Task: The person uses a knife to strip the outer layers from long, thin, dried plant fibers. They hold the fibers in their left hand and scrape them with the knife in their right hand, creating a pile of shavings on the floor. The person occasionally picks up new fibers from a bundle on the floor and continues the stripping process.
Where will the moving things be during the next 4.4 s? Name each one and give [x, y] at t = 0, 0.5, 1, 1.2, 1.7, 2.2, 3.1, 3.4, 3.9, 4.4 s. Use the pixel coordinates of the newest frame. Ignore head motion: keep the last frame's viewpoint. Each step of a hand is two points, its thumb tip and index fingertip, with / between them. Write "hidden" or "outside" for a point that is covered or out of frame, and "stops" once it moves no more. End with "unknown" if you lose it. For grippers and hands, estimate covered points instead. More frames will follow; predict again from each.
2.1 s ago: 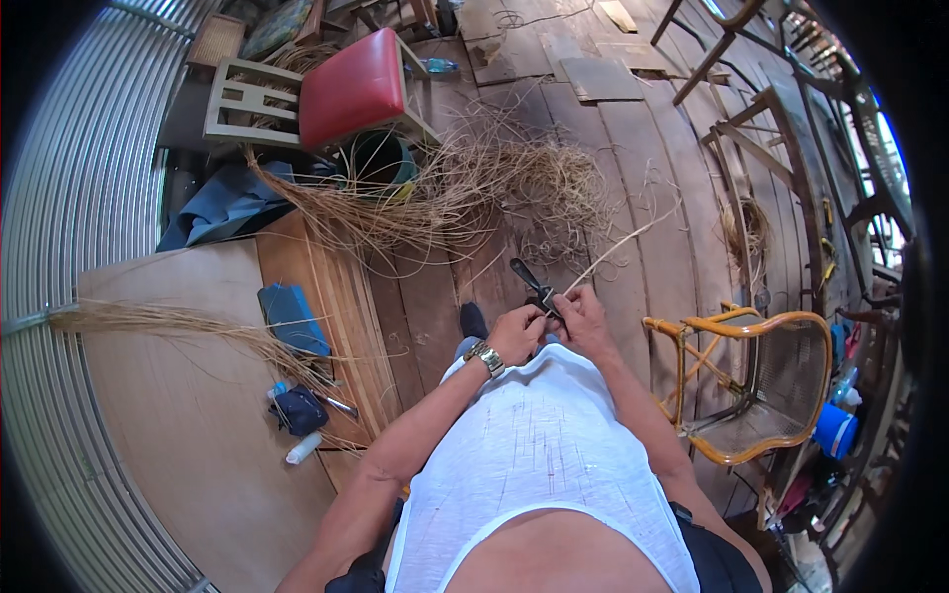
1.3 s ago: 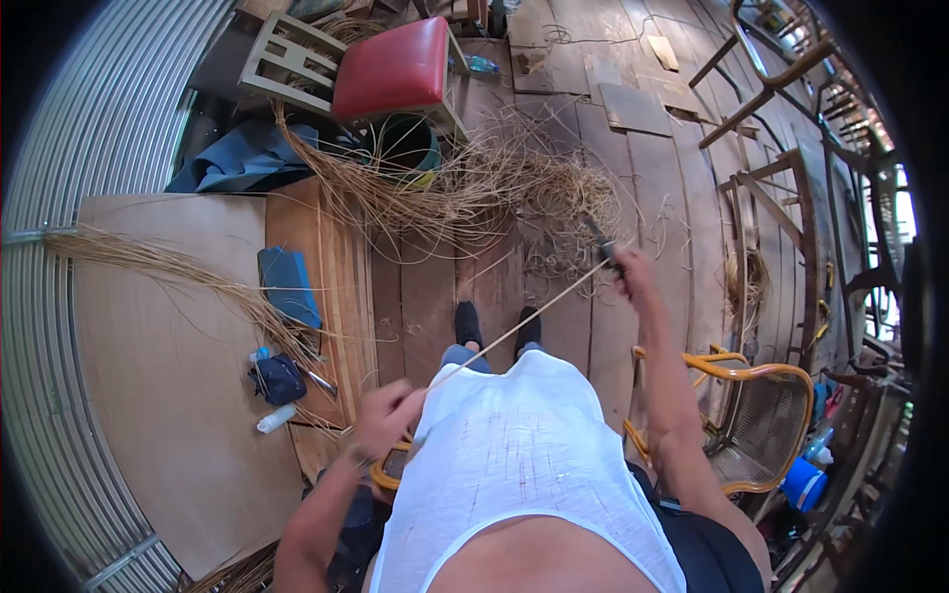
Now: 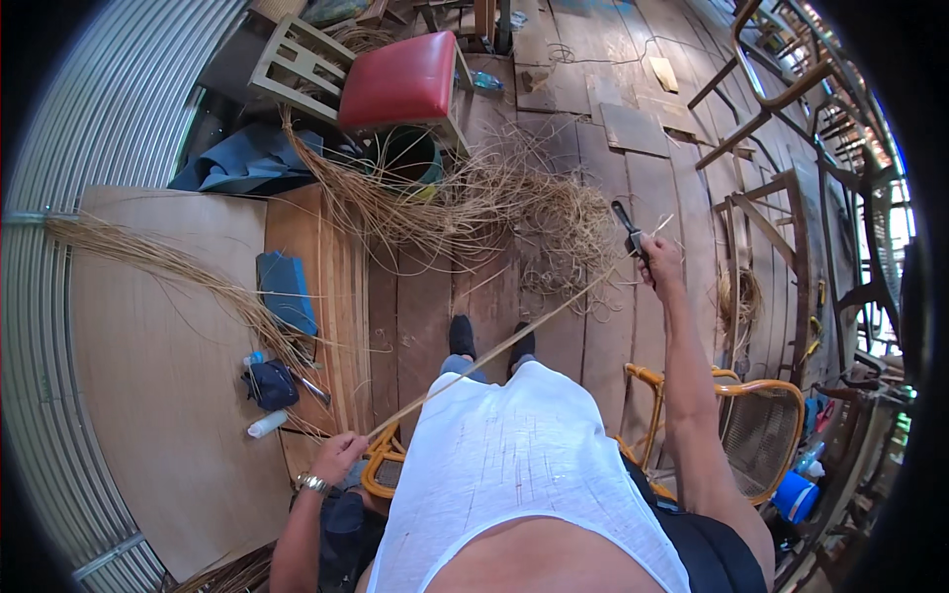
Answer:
black knife: [630, 233] [538, 282] [635, 273] [560, 289] [643, 296] [593, 282] [504, 310] [489, 299] [601, 236] [539, 286]
long thin dried fiber strip: [497, 350] [542, 299] [517, 351] [518, 342] [528, 341] [492, 327] [516, 324] [507, 309] [487, 346] [542, 309]
left hand: [366, 438]/[364, 445] [541, 302]/[531, 320] [387, 386]/[375, 379] [493, 332]/[481, 310] [467, 366]/[452, 378] [466, 305]/[465, 305] [524, 327]/[513, 343] [507, 313]/[494, 330] [356, 447]/[351, 461] [540, 321]/[533, 331]
right hand: [640, 232]/[640, 249] [551, 287]/[555, 303] [645, 276]/[642, 290] [573, 291]/[572, 307] [655, 288]/[653, 300] [614, 278]/[614, 284] [522, 315]/[525, 330] [510, 301]/[513, 319] [614, 236]/[614, 252] [555, 287]/[555, 305]

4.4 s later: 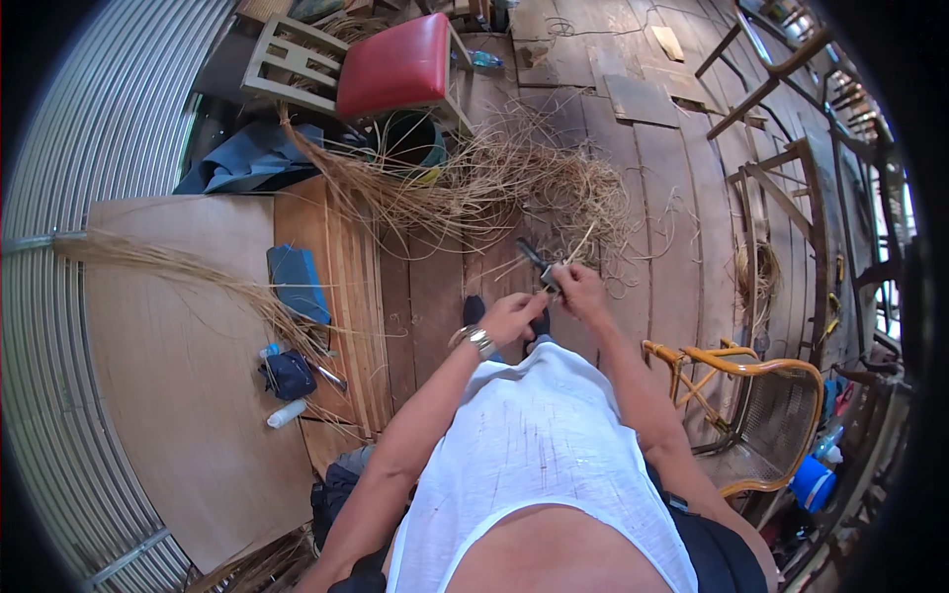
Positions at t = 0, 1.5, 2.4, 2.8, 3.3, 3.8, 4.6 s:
black knife: [541, 267] [597, 246] [542, 261] [649, 240] [655, 309] hidden hidden
long thin dried fiber strip: [546, 291] [531, 308] [447, 328] [408, 269] [261, 403] [204, 353] [163, 319]
left hand: [543, 303]/[538, 313] [505, 329]/[488, 339] [548, 304]/[539, 303] [210, 311]/[210, 309] [82, 348]/[83, 343] [78, 312]/[81, 308] [59, 281]/[64, 278]
right hand: [558, 267]/[559, 286] [608, 253]/[607, 265] [567, 260]/[572, 272] [660, 237]/[666, 249] [659, 302]/[664, 317] [582, 315]/[589, 326] [342, 233]/[356, 241]

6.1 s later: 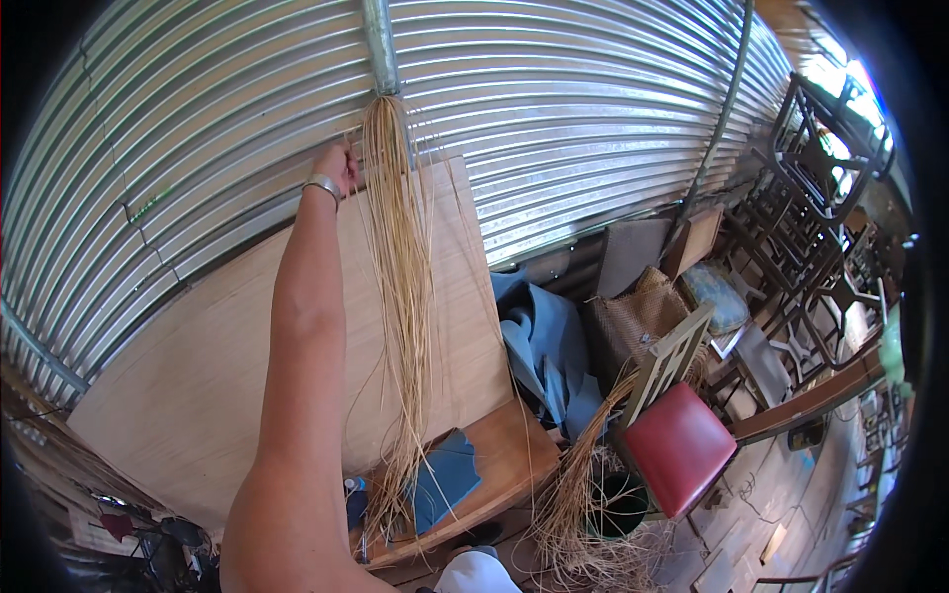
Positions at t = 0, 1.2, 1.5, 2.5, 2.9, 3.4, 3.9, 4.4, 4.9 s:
long thin dried fiber strip: [378, 319] [372, 280] [375, 276] hidden hidden hidden hidden hidden hidden
left hand: [350, 145]/[353, 147] [365, 95]/[364, 87] [359, 85]/[362, 76] [402, 109]/[380, 105] [366, 110]/[352, 108] [617, 348]/[618, 319] [615, 381]/[618, 350] [600, 405]/[604, 368] [522, 460]/[519, 421]
right hand: [478, 543]/[477, 554] [485, 547]/[482, 557] [485, 546]/[482, 556] outside outside outside outside outside outside

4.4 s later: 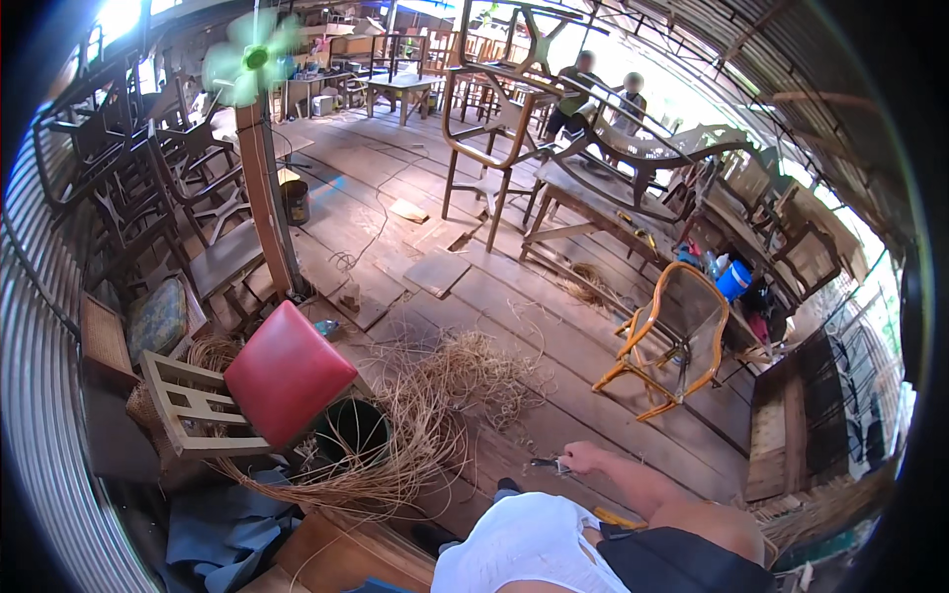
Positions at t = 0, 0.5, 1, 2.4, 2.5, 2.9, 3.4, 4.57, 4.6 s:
black knife: [553, 463] [553, 451] [528, 444] hidden hidden [621, 521] [619, 533] [545, 414] [542, 407]
left hand: [238, 518]/[204, 515] [324, 572]/[288, 581] [542, 457]/[533, 437] [696, 531]/[705, 524] [715, 525]/[726, 517] [695, 552]/[712, 554] [756, 552]/[776, 539] [611, 455]/[607, 465] [588, 452]/[579, 461]
right hand: [560, 460]/[568, 462] [560, 450]/[568, 455] [533, 443]/[535, 447] [656, 538]/[661, 540] [646, 539]/[650, 542] [629, 524]/[629, 528] [630, 535]/[630, 541] [562, 421]/[567, 422] [553, 408]/[558, 412]

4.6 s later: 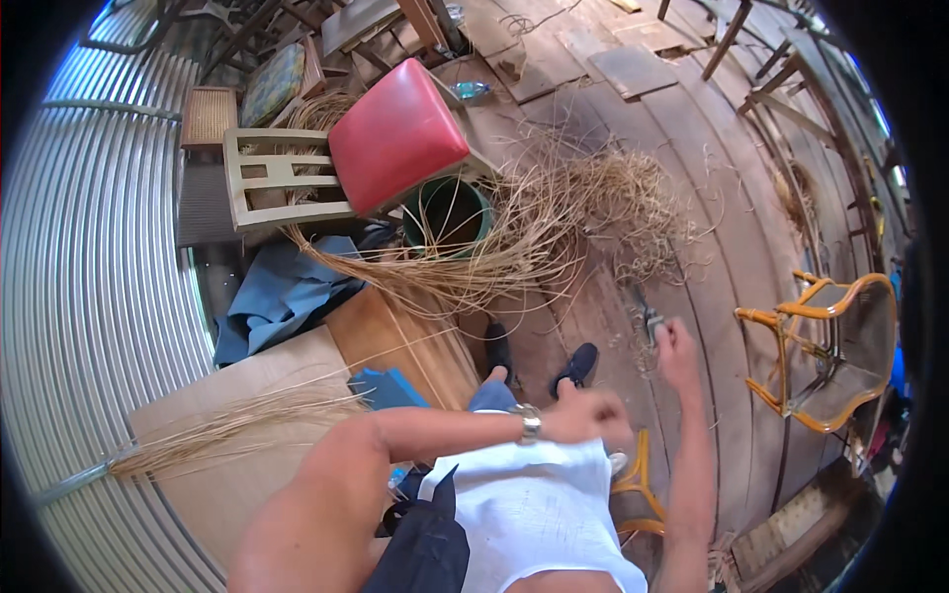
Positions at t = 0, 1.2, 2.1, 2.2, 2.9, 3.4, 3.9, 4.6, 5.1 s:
black knife: [649, 317] [518, 355] hidden hidden [610, 316] [746, 410] [709, 351] [717, 337] [765, 384]
long thin dried fiber strip: hidden hidden hidden hidden [536, 314] [550, 355] [668, 370] [667, 356] [645, 322]
left hand: [626, 436]/[617, 429] [515, 359]/[529, 348] [541, 195]/[515, 177] [539, 200]/[520, 185] [593, 347]/[593, 350] [474, 318]/[473, 319] [665, 374]/[659, 372] [638, 351]/[634, 347] [560, 269]/[557, 264]
right hand: [659, 331]/[661, 338] [524, 354]/[529, 366] [641, 454]/[639, 465] [628, 456]/[628, 467] [617, 332]/[615, 344] [751, 424]/[754, 424] [717, 375]/[714, 381] [732, 360]/[728, 367] [774, 401]/[768, 409]

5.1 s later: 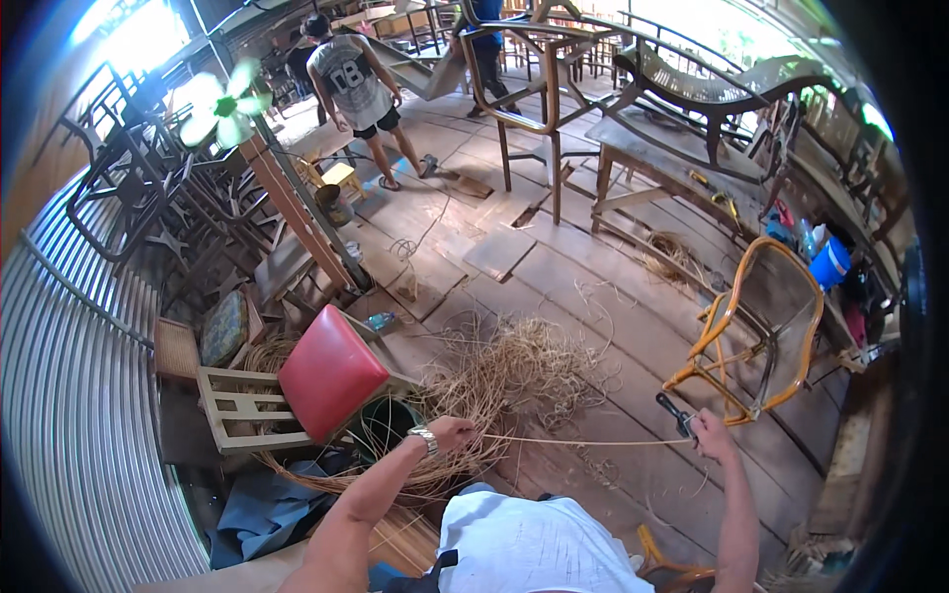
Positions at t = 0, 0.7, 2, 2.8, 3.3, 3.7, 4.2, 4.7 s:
black knife: [678, 417] [654, 454] [560, 458] [581, 451] [587, 434] [562, 443] [605, 448] [580, 459]
long thin dried fiber strip: [549, 440] [464, 434] [555, 472] [539, 481] [494, 484] [533, 467] [496, 481] [540, 482]
left hand: [473, 435]/[471, 433] [463, 419]/[461, 424] [553, 478]/[549, 476] [517, 486]/[503, 492] [440, 487]/[430, 461] [519, 472]/[506, 478] [408, 491]/[401, 470] [533, 483]/[519, 488]
right hand: [694, 420]/[695, 428] [670, 455]/[672, 456] [568, 469]/[568, 480] [594, 452]/[593, 467] [600, 437]/[600, 453] [574, 446]/[575, 460] [618, 451]/[616, 467] [591, 461]/[588, 476]

